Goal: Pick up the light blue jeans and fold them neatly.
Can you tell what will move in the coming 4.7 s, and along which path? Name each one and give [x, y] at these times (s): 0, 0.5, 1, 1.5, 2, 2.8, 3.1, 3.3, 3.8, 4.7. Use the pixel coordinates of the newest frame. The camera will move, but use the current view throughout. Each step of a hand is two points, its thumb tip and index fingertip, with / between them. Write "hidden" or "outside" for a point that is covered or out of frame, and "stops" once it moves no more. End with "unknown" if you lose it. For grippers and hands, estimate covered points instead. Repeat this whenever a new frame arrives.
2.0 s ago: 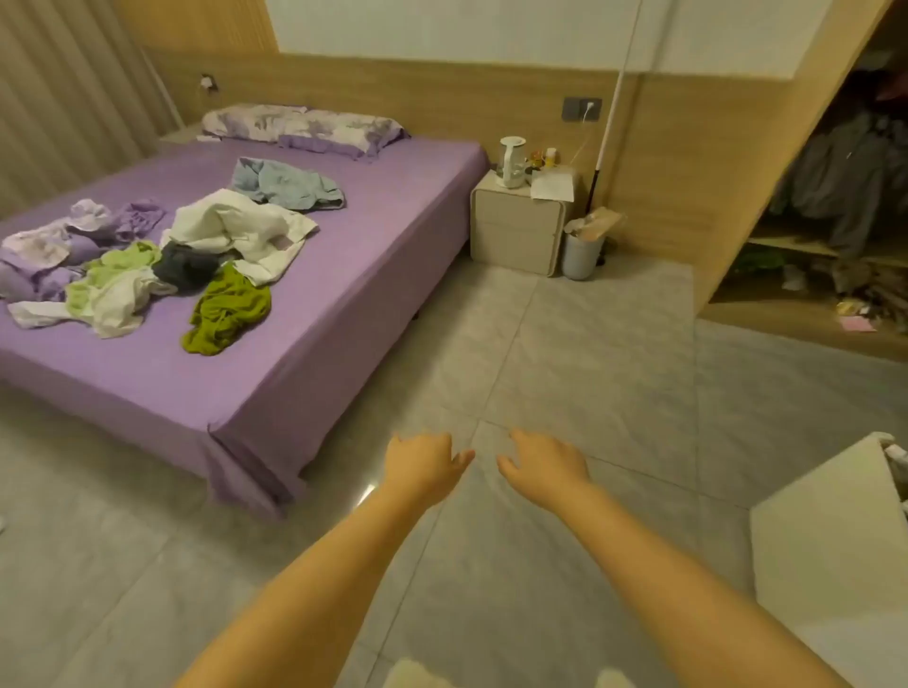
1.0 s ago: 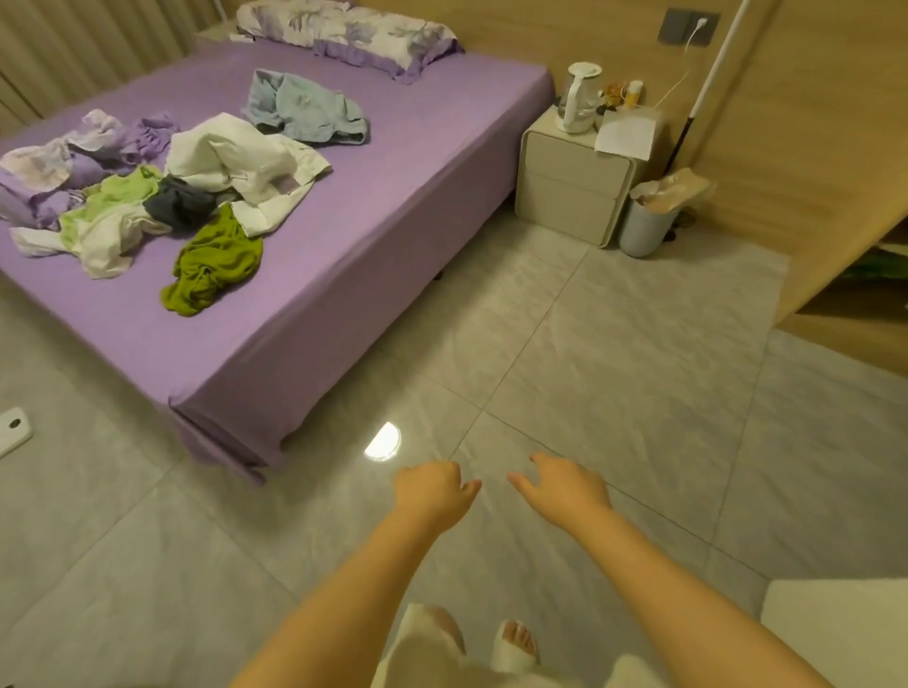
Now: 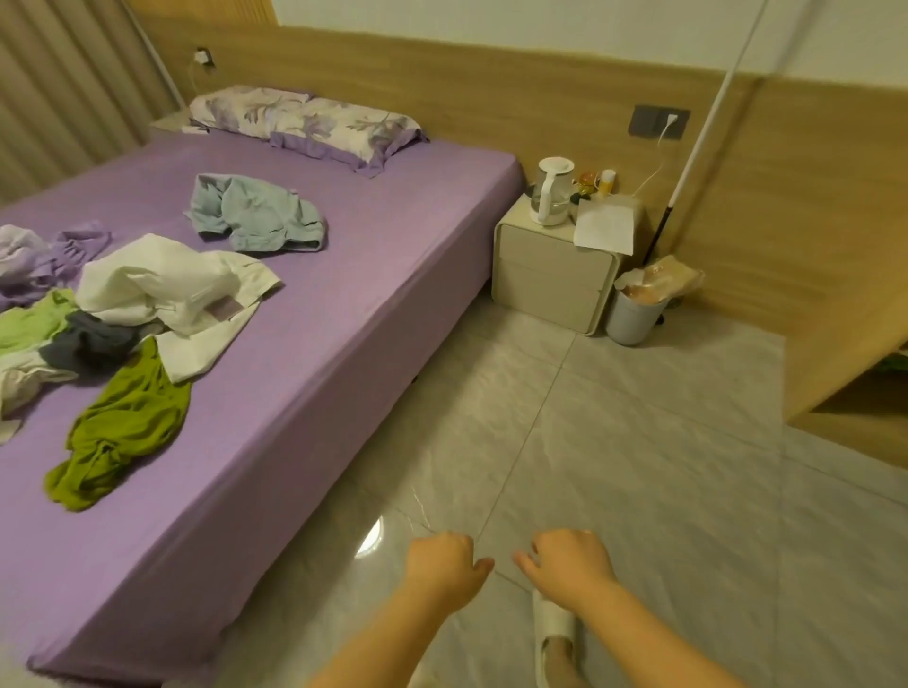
left hand: [491, 553]/[459, 564] [532, 412]/[511, 436] [495, 326]/[477, 346] [463, 271]/[452, 281] [481, 230]/[472, 247] [398, 212]/[390, 228] [388, 208]/[382, 225] [391, 197]/[387, 215] [347, 191]/[346, 208] [269, 205]/[264, 219]
right hand: [512, 546]/[542, 565] [550, 403]/[575, 413] [508, 311]/[525, 322] [493, 261]/[502, 270] [488, 222]/[496, 226] [415, 195]/[419, 199] [401, 193]/[405, 198] [400, 189]/[402, 196] [354, 186]/[356, 192] [293, 199]/[292, 202]

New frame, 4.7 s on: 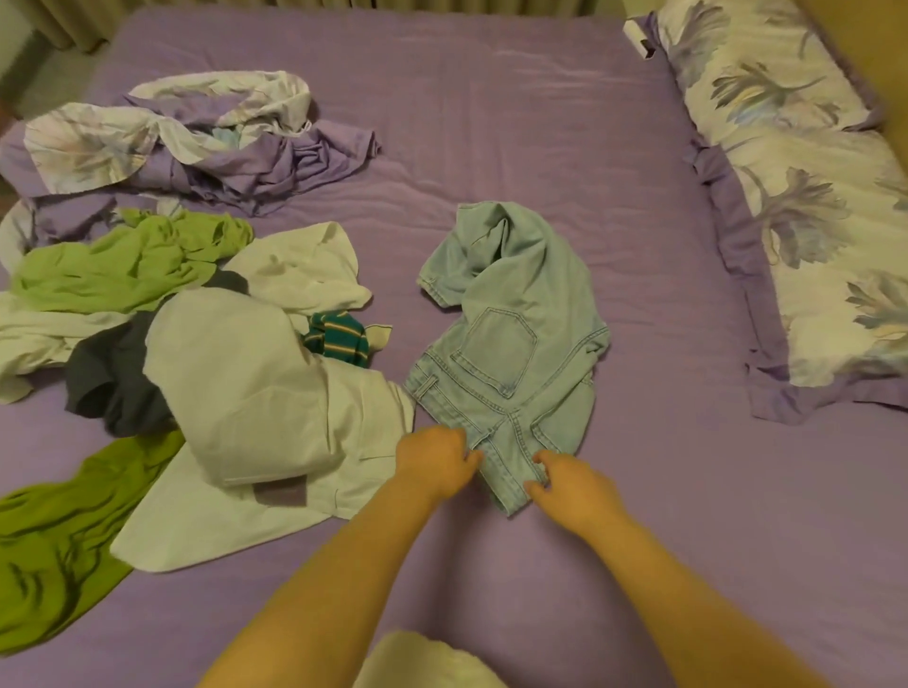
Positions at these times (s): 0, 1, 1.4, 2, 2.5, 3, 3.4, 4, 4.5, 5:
light blue jeans: [514, 348] [514, 348] [542, 308] [652, 396] [714, 373] [670, 386] [800, 421] [592, 557] [548, 526] [533, 511]
left hand: [478, 444]/[454, 442] [456, 368]/[444, 333] [528, 320]/[513, 299] [826, 265]/[789, 248] outside unknown
right hand: [526, 474]/[533, 449] [498, 418]/[507, 390] [505, 380]/[527, 329] [835, 314]/[826, 289] outside outside unknown

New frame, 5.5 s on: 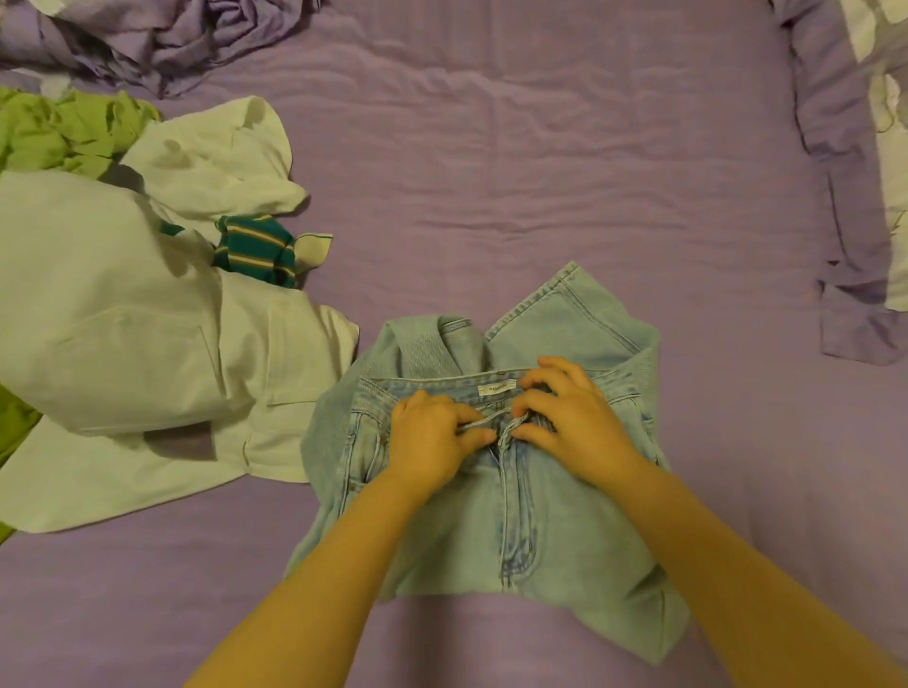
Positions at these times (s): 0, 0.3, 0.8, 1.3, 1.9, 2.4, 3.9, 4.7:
left hand: [493, 425]/[486, 422] [497, 410]/[500, 413] [507, 400]/[478, 428] [520, 443]/[521, 429] [530, 424]/[508, 430] [424, 406]/[401, 359] unknown
right hand: [512, 429]/[516, 414] [514, 418]/[514, 404] [512, 420]/[500, 409] [517, 424]/[511, 409] [519, 405]/[519, 399] [567, 421]/[591, 365] unknown

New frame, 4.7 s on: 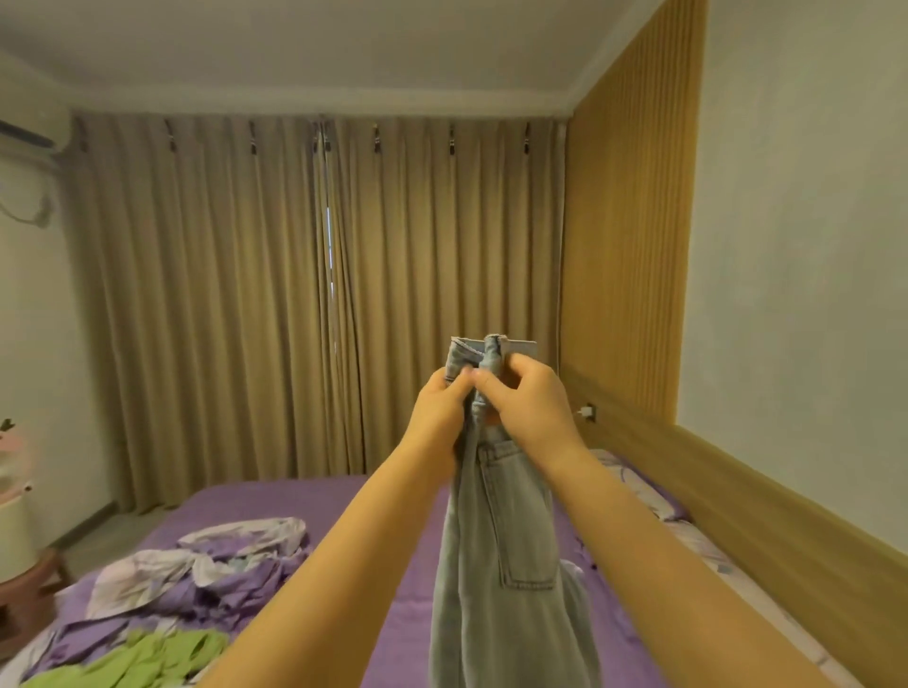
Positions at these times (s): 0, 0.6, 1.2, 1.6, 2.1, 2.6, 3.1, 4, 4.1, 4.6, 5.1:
light blue jeans: [508, 532] [486, 596] [434, 633] [415, 659] [430, 658] [465, 637] [469, 627] outside outside outside outside
left hand: [473, 369]/[487, 370] [457, 423]/[469, 424] [468, 467]/[440, 367] [448, 472]/[406, 454] [358, 444]/[322, 457] [436, 413]/[390, 409] [416, 401]/[372, 401] outside outside outside outside
right hand: [474, 367]/[477, 378] [520, 461]/[554, 409] [429, 495]/[439, 481] [434, 561]/[437, 534] [501, 555]/[491, 575] [525, 605]/[516, 575] [552, 586]/[540, 583] outside outside outside outside

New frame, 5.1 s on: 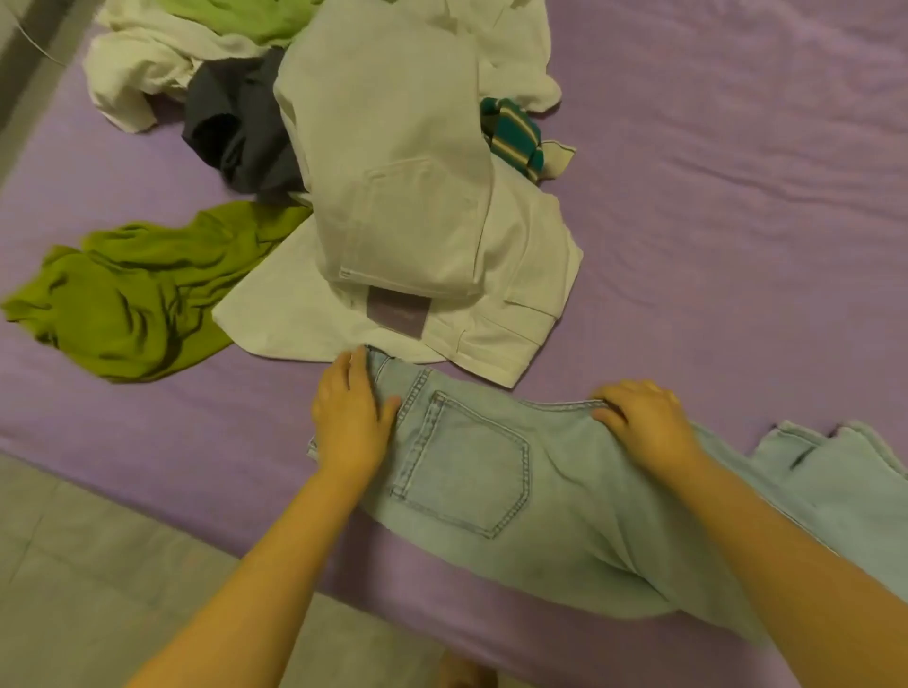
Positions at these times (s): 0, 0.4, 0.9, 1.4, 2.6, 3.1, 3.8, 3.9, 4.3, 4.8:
light blue jeans: [596, 504] [613, 494] [642, 500] [685, 525] [882, 587] [746, 537] [872, 585] [825, 576] [673, 514] [650, 498]
left hand: [390, 395]/[361, 353] [571, 471]/[554, 409] [725, 486]/[737, 436] [856, 586]/[835, 555] outside outside [892, 456]/[878, 443] [782, 425]/[765, 404] [574, 448]/[569, 389] [724, 626]/[759, 600]
right hand: [593, 402]/[591, 397] [612, 381]/[624, 374] [788, 543]/[811, 484] outside/[889, 582] outside outside outside [790, 603]/[823, 504] [576, 598]/[566, 540] [824, 602]/[825, 564]

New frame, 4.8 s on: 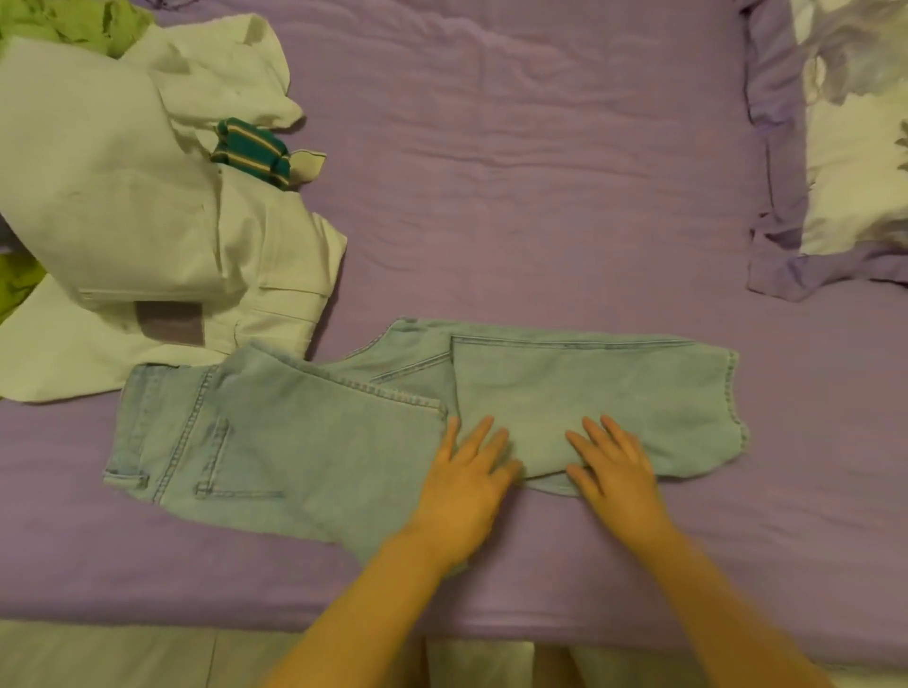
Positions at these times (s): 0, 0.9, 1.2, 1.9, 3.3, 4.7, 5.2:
light blue jeans: [426, 426] [490, 423] [502, 430] [539, 421] [612, 427] [484, 426] [467, 437]
left hand: [491, 508]/[509, 477] [631, 486]/[622, 483] [657, 522]/[653, 521] [701, 350]/[695, 339] [732, 315]/[733, 314] [401, 468]/[377, 484] [393, 507]/[393, 464]
right hand: [567, 465]/[570, 437] [713, 376]/[712, 340] [712, 376]/[747, 344] [702, 423]/[749, 370] [759, 503]/[768, 485] [485, 526]/[478, 505] [482, 519]/[481, 519]

